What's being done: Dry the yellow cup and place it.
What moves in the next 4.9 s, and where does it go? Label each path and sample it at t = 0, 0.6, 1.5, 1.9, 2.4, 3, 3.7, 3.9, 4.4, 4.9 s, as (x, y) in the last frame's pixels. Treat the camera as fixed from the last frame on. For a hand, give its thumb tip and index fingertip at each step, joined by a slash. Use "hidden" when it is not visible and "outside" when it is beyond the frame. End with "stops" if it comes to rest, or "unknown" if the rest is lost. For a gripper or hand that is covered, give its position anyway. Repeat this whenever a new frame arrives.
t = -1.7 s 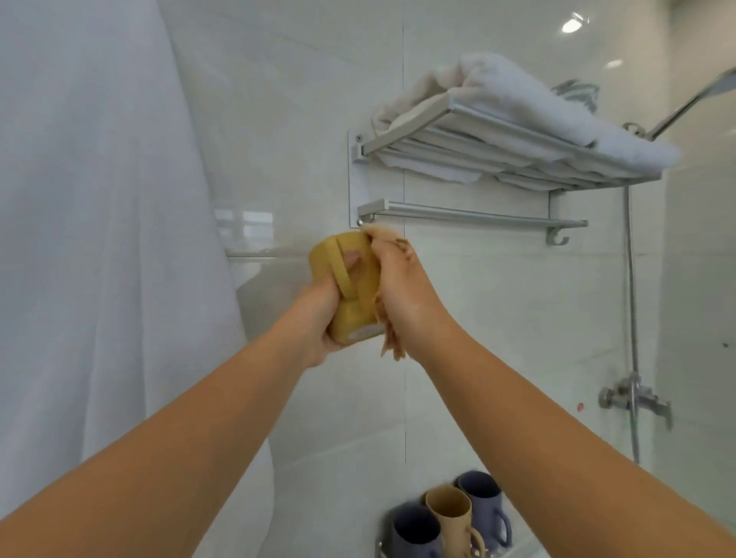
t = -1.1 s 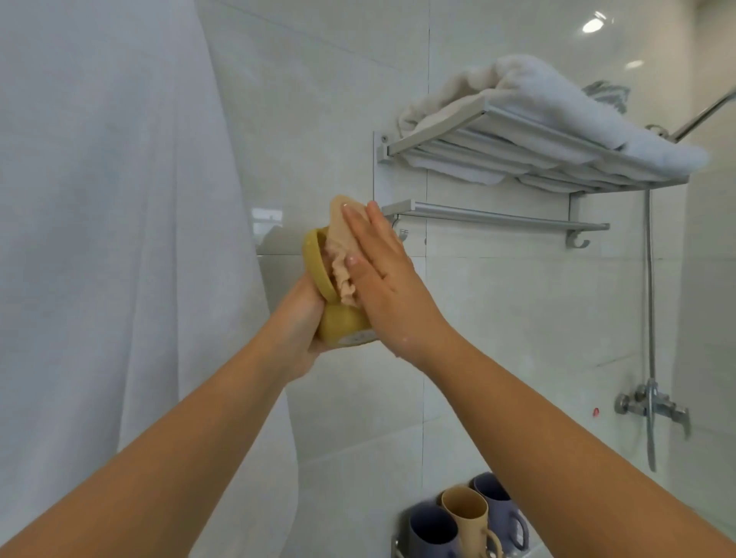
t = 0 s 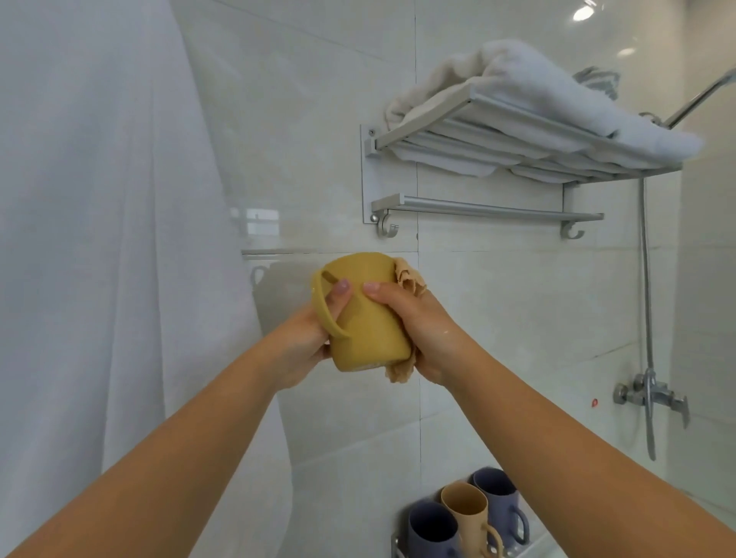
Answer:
yellow mug: (366, 312) (384, 286) (335, 286) (358, 306) (353, 303) (326, 290) (372, 303) (369, 306) (369, 315) (359, 315)
beige cloth: (407, 288) (410, 261) (373, 264) (400, 322) (396, 270) (364, 282) (396, 239) (415, 256) (413, 298) (390, 269)
left hand: (359, 280)/(369, 279) (380, 250)/(344, 255) (354, 225)/(331, 241) (352, 236)/(363, 259) (386, 245)/(366, 261) (321, 237)/(333, 254) (343, 249)/(374, 265) (354, 249)/(376, 270) (386, 277)/(360, 275) (382, 280)/(363, 275)
right hand: (361, 284)/(359, 280) (362, 271)/(408, 231) (350, 267)/(373, 218) (386, 243)/(349, 269) (381, 267)/(378, 230) (352, 287)/(349, 235) (407, 225)/(378, 244) (391, 230)/(374, 263) (394, 241)/(378, 261) (381, 264)/(366, 244)

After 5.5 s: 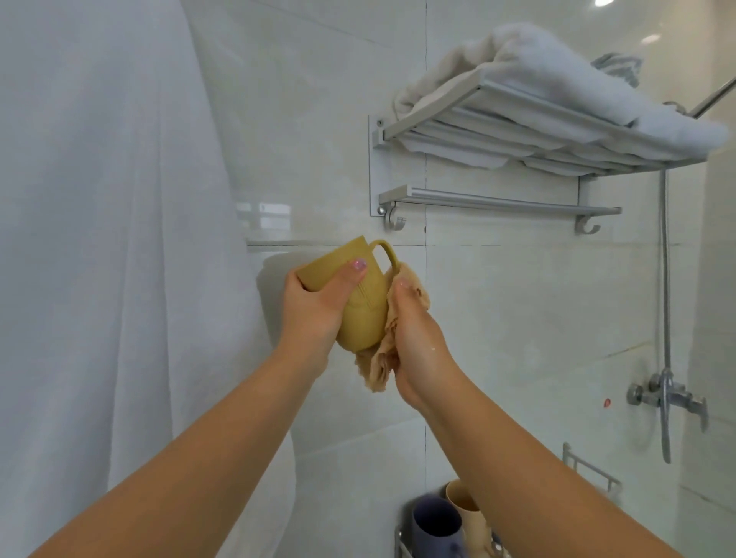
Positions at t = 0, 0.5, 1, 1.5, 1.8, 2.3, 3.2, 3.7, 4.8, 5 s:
yellow mug: (351, 296) (374, 292) (379, 299) (386, 284) (380, 305) (380, 343) (381, 357) (390, 335) (360, 386) (380, 363)
beige cloth: (388, 334) (385, 362) (407, 361) (451, 322) (413, 325) (411, 357) (413, 374) (430, 331) (417, 376) (415, 375)
left hand: (370, 262)/(336, 264) (410, 279)/(351, 258) (416, 305)/(358, 260) (416, 325)/(380, 247) (401, 345)/(384, 278) (401, 401)/(395, 325) (405, 401)/(389, 327) (360, 345)/(359, 322) (388, 411)/(391, 376) (394, 400)/(387, 341)
right hand: (398, 276)/(360, 306) (411, 311)/(360, 320) (433, 305)/(384, 309) (470, 273)/(447, 289) (397, 325)/(382, 340) (377, 363)/(379, 374) (386, 335)/(380, 359) (396, 320)/(398, 344) (376, 346)/(365, 359) (374, 336)/(364, 357)

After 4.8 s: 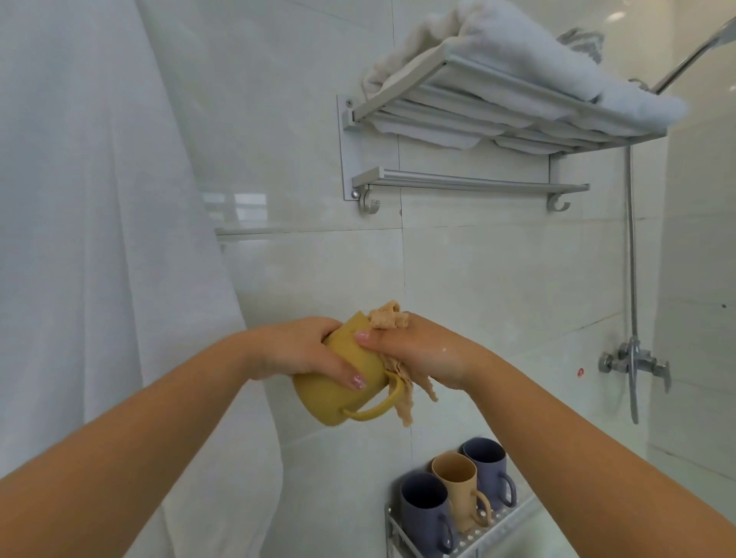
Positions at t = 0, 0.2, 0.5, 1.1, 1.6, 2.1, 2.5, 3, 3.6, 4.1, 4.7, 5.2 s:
yellow mug: (339, 370) (359, 347) (334, 374) (339, 354) (345, 359) (354, 364) (351, 374) (354, 392) (379, 355) (381, 378) (376, 379) (372, 378)
beige cloth: (396, 357) (394, 356) (388, 357) (367, 370) (368, 368) (423, 420) (387, 412) hidden hidden (437, 420) (445, 425) (456, 431)
left hand: (368, 392)/(370, 358) (375, 382)/(366, 325) (362, 395)/(368, 358) (352, 402)/(357, 325) (356, 411)/(371, 330) (366, 415)/(378, 345) (367, 417)/(379, 335) (352, 439)/(388, 357) (351, 390)/(343, 286) (376, 421)/(375, 306) (376, 422)/(386, 338) (378, 432)/(401, 352)
right hand: (354, 330)/(344, 344) (352, 320)/(343, 342) (339, 337)/(336, 353) (354, 409)/(376, 410) (345, 401)/(357, 401) (340, 421)/(334, 391) (343, 386)/(321, 377) (356, 441)/(375, 435) (382, 391)/(356, 382) (391, 384)/(350, 370) (392, 426)/(364, 416) (364, 423)/(352, 414)

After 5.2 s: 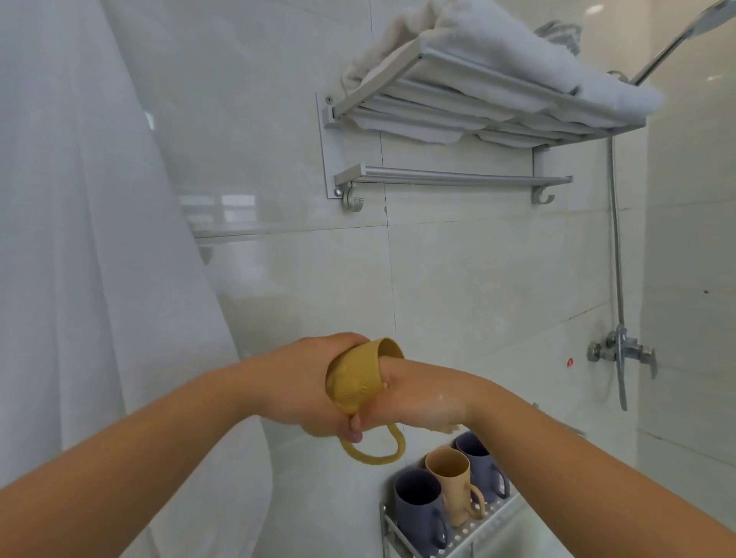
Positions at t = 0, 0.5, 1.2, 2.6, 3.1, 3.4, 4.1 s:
yellow mug: (358, 377) (368, 372) (419, 380) (510, 447) (515, 430) (515, 430) hidden
beige cloth: (443, 428) (407, 396) (494, 397) (550, 473) (535, 374) (496, 288) (403, 181)
left hand: (366, 432)/(387, 350) (362, 388)/(367, 323) (440, 387)/(397, 354) (493, 445)/(484, 425) (524, 348)/(523, 361) (475, 263)/(472, 273) (364, 156)/(338, 145)
right hand: (350, 424)/(338, 415) (367, 340)/(339, 337) (458, 344)/(453, 355) (525, 430)/(527, 445) (520, 343)/(515, 351) (504, 264)/(498, 261) (413, 153)/(419, 143)

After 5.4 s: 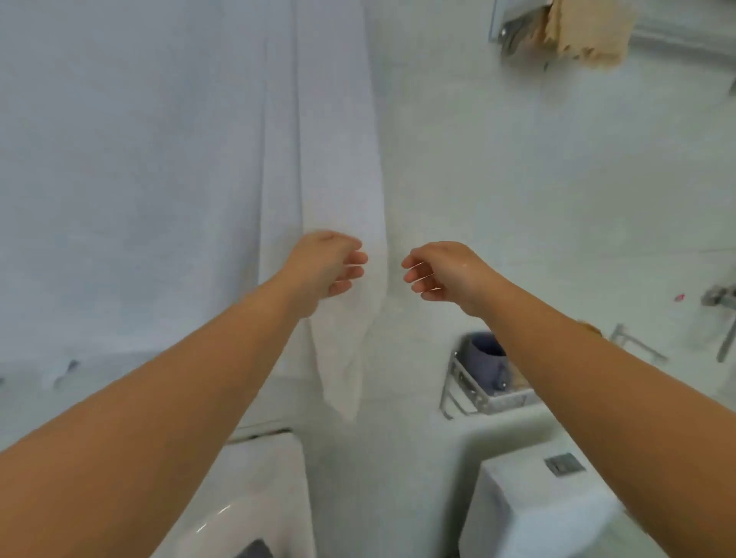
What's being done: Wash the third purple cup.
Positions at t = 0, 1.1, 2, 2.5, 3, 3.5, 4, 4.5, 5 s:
purple mug with white smears: (255, 550) outside outside outside outside outside outside outside outside
chrome faucet lever: hidden (101, 446) (95, 437) (85, 439) (82, 450) stops
left hand: (359, 244)/(361, 247) outside (86, 546)/(106, 535) (83, 541)/(105, 528) (86, 541)/(103, 529) outside/(109, 549) (115, 557)/(116, 543) (104, 539)/(111, 540) (122, 541)/(132, 528)
right hand: (413, 257)/(406, 270) outside/(214, 522) (111, 435)/(91, 412) (111, 430)/(89, 414) (135, 489)/(167, 474) (109, 535)/(144, 510) (137, 508)/(151, 506) (127, 513)/(150, 501) (132, 514)/(155, 500)

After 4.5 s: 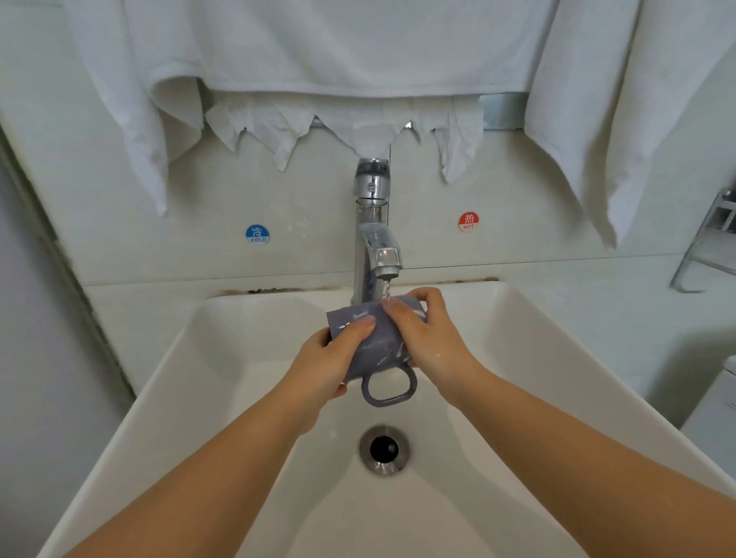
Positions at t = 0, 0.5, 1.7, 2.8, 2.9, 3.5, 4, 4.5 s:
purple mug with white smears: (376, 337) (382, 329) (375, 342) (362, 346) (364, 350) (362, 350) (365, 354) (372, 353)
left hand: (368, 314)/(365, 326) (397, 312)/(388, 315) (342, 300)/(339, 317) (339, 314)/(361, 339) (343, 312)/(365, 340) (338, 312)/(355, 336) (342, 317)/(360, 341) (344, 310)/(346, 330)
right hand: (390, 290)/(401, 293) (398, 290)/(412, 287) (383, 300)/(386, 304) (370, 310)/(364, 300) (369, 307)/(367, 302) (371, 310)/(368, 303) (363, 312)/(370, 306) (381, 299)/(376, 308)

